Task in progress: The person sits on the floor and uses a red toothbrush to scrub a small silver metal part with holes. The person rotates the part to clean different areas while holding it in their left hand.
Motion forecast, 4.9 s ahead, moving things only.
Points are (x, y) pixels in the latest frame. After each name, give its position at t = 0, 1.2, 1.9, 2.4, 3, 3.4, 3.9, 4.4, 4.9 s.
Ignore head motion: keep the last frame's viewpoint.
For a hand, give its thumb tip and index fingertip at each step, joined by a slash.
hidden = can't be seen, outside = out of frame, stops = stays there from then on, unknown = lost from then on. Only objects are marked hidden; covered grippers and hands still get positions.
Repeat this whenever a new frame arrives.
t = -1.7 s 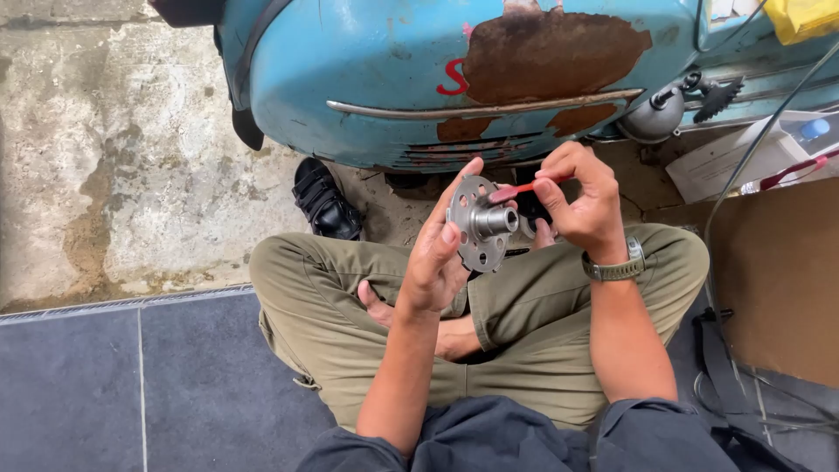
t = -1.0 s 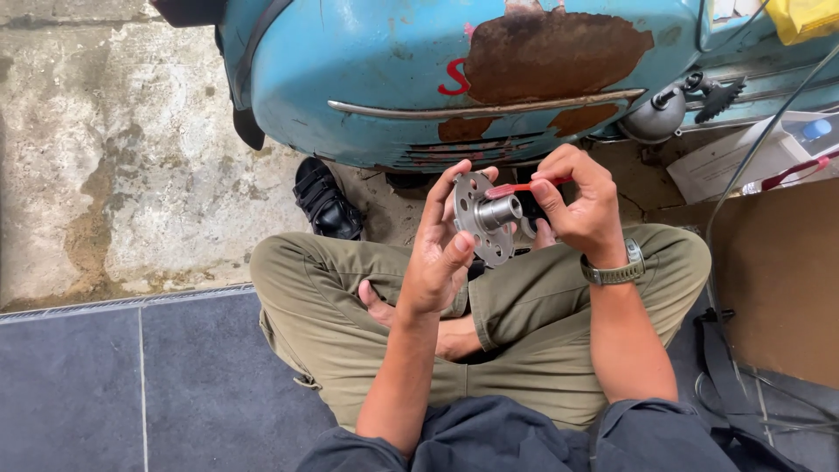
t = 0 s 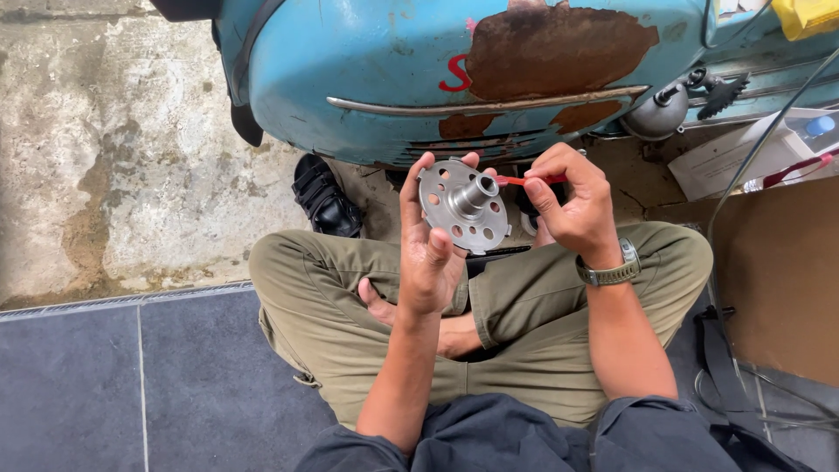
red toothbrush: (516, 181) (518, 199) (520, 198) (508, 211) (509, 213) (507, 217) (506, 227) (502, 223) (500, 209)
left hand: (436, 236)/(425, 154) (433, 233)/(422, 151) (425, 235)/(422, 152) (431, 238)/(424, 154) (422, 235)/(421, 153) (418, 236)/(422, 150) (411, 233)/(420, 146) stops
right hand: (524, 181)/(527, 180) (523, 197)/(528, 186) (526, 197)/(531, 184) (510, 212)/(512, 201) (514, 215)/(515, 204) (515, 218)/(515, 205) (512, 222)/(511, 210) (510, 223)/(509, 211) (511, 212)/(509, 199)

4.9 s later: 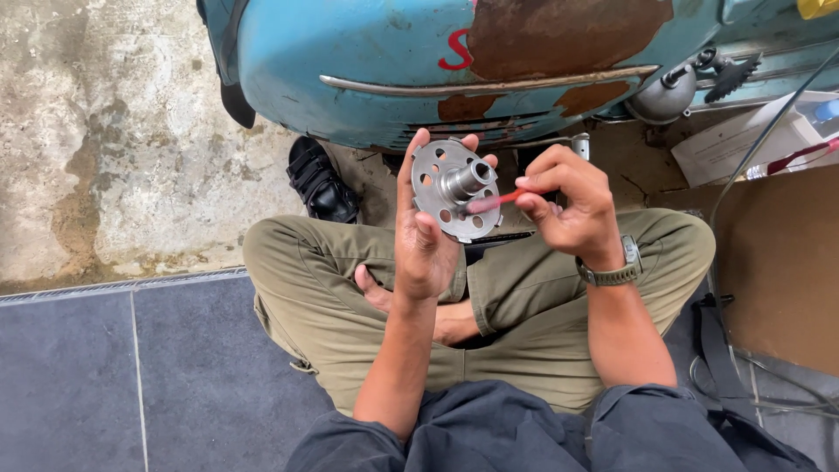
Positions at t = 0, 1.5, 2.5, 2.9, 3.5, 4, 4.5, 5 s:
left hand: (418, 219)/(418, 131) (416, 226)/(414, 134) (419, 227)/(412, 134) (421, 228)/(408, 136) (417, 225)/(413, 133) (415, 222)/(410, 138) (421, 216)/(406, 135) (480, 236)/(415, 139)
right hand: (518, 201)/(516, 188) (513, 208)/(510, 195) (510, 216)/(508, 202) (513, 205)/(512, 194) (512, 208)/(509, 195) (515, 205)/(515, 192) (514, 205)/(515, 195) (518, 198)/(514, 191)

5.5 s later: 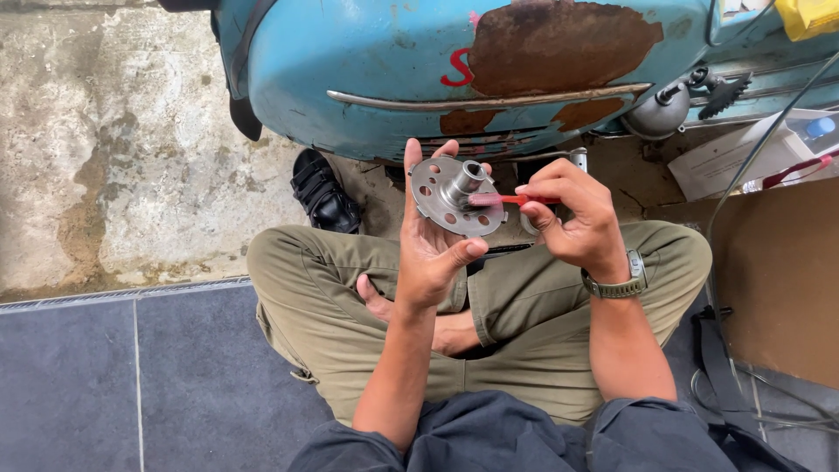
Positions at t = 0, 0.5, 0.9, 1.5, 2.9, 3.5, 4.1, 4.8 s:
red toothbrush: (509, 199) (519, 207) (519, 215) (516, 212) stops
left hand: (485, 246)/(408, 142) (477, 248)/(417, 141) (461, 250)/(423, 140) (456, 253)/(423, 141) (461, 262)/(426, 143) stops
right hand: (521, 207)/(520, 197) (526, 216)/(520, 209) (521, 226)/(514, 215) (524, 218)/(512, 206) (528, 211)/(517, 197) stops

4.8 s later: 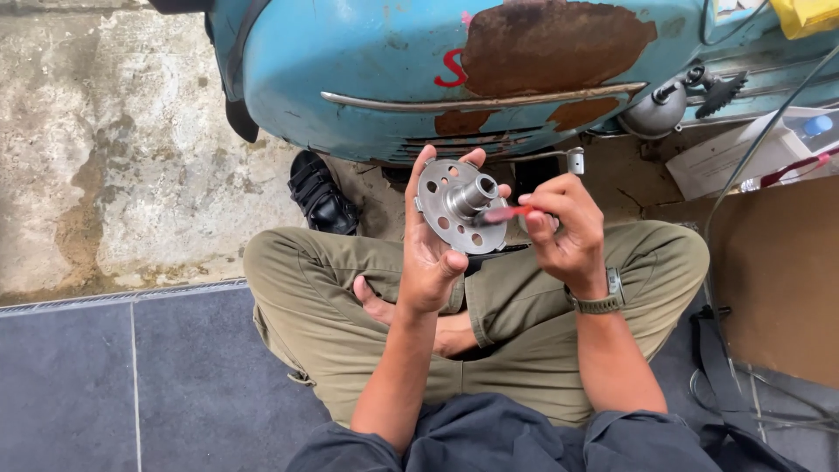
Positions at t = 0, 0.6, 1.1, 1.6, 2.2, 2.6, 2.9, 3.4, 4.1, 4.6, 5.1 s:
red toothbrush: (518, 210) (518, 216) (518, 212) (514, 230) (515, 234) (517, 226) (515, 226) (515, 235) (515, 223) (514, 237) (514, 228)
left hand: (454, 264)/(423, 146) (458, 267)/(424, 147) (455, 270)/(424, 147) (455, 268)/(426, 149) (455, 272)/(426, 148) (456, 276)/(424, 151) (454, 275)/(423, 151) (455, 277)/(424, 153) (456, 282)/(423, 153) stops
right hand: (530, 215)/(518, 199) (525, 218)/(515, 202) (527, 216)/(514, 202) (520, 233)/(508, 213) (522, 236)/(509, 219) (527, 228)/(514, 209) (523, 231)/(509, 212) (522, 239)/(509, 219) (524, 226)/(509, 208) (523, 243)/(508, 223) (525, 231)/(511, 213)

